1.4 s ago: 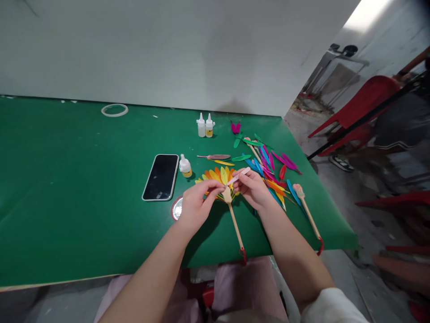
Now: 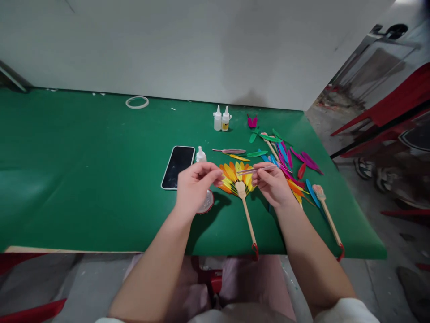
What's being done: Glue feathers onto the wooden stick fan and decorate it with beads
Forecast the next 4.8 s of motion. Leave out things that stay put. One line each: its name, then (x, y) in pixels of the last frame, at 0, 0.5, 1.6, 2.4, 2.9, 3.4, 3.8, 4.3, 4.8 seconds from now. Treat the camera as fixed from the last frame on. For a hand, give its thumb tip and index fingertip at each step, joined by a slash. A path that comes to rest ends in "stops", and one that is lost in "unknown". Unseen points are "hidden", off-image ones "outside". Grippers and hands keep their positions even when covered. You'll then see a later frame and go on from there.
black smartphone in white case: (177, 166) (177, 166) (177, 166) (177, 166) (177, 166) (177, 166) (177, 166) (183, 159) (178, 163)
left hand: (222, 170)/(219, 172) (188, 150)/(196, 177) (210, 174)/(208, 167) (210, 171)/(211, 169) (171, 161)/(171, 156) (139, 175)/(143, 163) (164, 187)/(150, 159) (178, 178)/(175, 157) (161, 157)/(174, 168)

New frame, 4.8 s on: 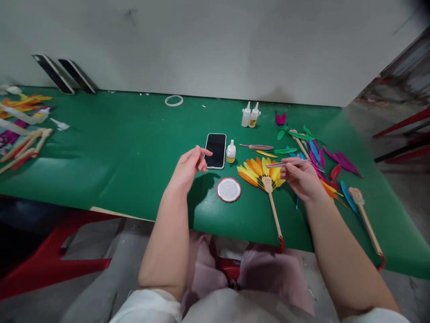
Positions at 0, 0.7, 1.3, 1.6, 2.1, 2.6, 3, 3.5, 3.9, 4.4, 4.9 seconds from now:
pink tweezers: (285, 164) (284, 164) (285, 163) (285, 164) (288, 162) (274, 155) (251, 172) (244, 178) (237, 185) (246, 181) (246, 182)
white glue bottle with yellow label: (231, 153) (231, 153) (231, 153) (231, 153) (231, 151) (217, 145) (209, 145) (200, 145) (195, 142) (194, 142) (200, 142)
left hand: (201, 146)/(210, 157) (235, 172)/(231, 166) (265, 212)/(273, 205) (273, 203)/(272, 194) (235, 155)/(230, 146) (227, 146)/(222, 140) (219, 142)/(217, 140) (212, 144)/(209, 140) (206, 141)/(205, 140) (206, 141)/(205, 139) (211, 142)/(211, 140)
right hand: (285, 164)/(283, 161) (286, 165)/(283, 161) (286, 164)/(284, 160) (286, 164)/(284, 160) (287, 163)/(285, 160) (269, 155)/(270, 156) (240, 176)/(240, 171) (234, 181)/(233, 176) (229, 186)/(224, 183) (237, 185)/(232, 184) (239, 186)/(236, 186)

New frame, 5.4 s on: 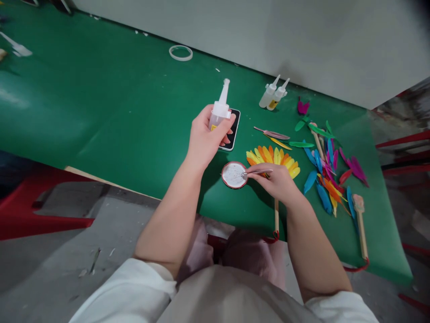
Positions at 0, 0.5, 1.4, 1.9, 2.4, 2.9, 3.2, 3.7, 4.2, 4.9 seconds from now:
pink tweezers: (258, 172) (256, 177) (255, 178) (255, 178) (289, 154) (318, 150) (319, 150) (331, 151) (333, 172) (333, 173)
white glue bottle with yellow label: (220, 112) (220, 112) (220, 112) (220, 112) (237, 129) (258, 147) (264, 151) (271, 157) stops
left hand: (234, 115)/(231, 114) (234, 116)/(231, 116) (234, 115)/(231, 114) (234, 115)/(231, 114) (249, 136)/(245, 131) (261, 154)/(265, 145) (269, 159)/(270, 148) (282, 166)/(272, 152) (282, 168)/(276, 151) (282, 168)/(277, 150)
right hand: (249, 175)/(245, 174) (246, 184)/(241, 183) (245, 183)/(240, 183) (245, 184)/(241, 183) (283, 153)/(278, 151) (314, 145)/(310, 143) (317, 147)/(312, 144) (324, 149)/(322, 145) (307, 164)/(330, 155) (306, 164)/(326, 154)

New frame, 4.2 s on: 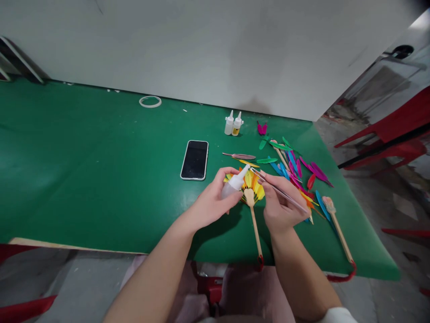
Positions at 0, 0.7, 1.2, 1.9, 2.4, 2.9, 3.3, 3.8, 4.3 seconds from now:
pink tweezers: (279, 190) (279, 191) (278, 190) (279, 189) (281, 183) (275, 181) (278, 179) stops
white glue bottle with yellow label: (234, 184) (233, 184) (233, 185) (231, 183) (230, 182) (228, 179) stops
left hand: (243, 192)/(238, 176) (242, 192)/(238, 175) (241, 193)/(237, 176) (238, 193)/(235, 174) (233, 191)/(232, 172) (232, 188)/(229, 169) stops
right hand: (262, 185)/(269, 177) (261, 185)/(267, 177) (261, 185)/(266, 177) (262, 184)/(267, 175) (266, 178)/(271, 171) (259, 178)/(261, 171) (266, 174)/(267, 169) (261, 174)/(262, 170) (264, 175)/(265, 169)

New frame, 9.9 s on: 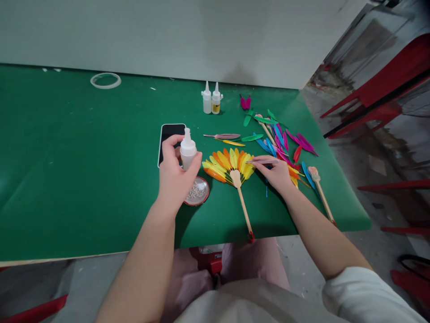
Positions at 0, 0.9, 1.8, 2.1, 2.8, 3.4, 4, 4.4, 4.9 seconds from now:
white glue bottle with yellow label: (188, 150) (188, 150) (188, 150) (188, 150) (192, 147) (200, 142) stops
left hand: (202, 156)/(185, 139) (202, 156)/(184, 139) (201, 156)/(185, 138) (201, 156)/(184, 139) (203, 152)/(189, 135) (211, 150)/(192, 120) (213, 154)/(184, 114) stops

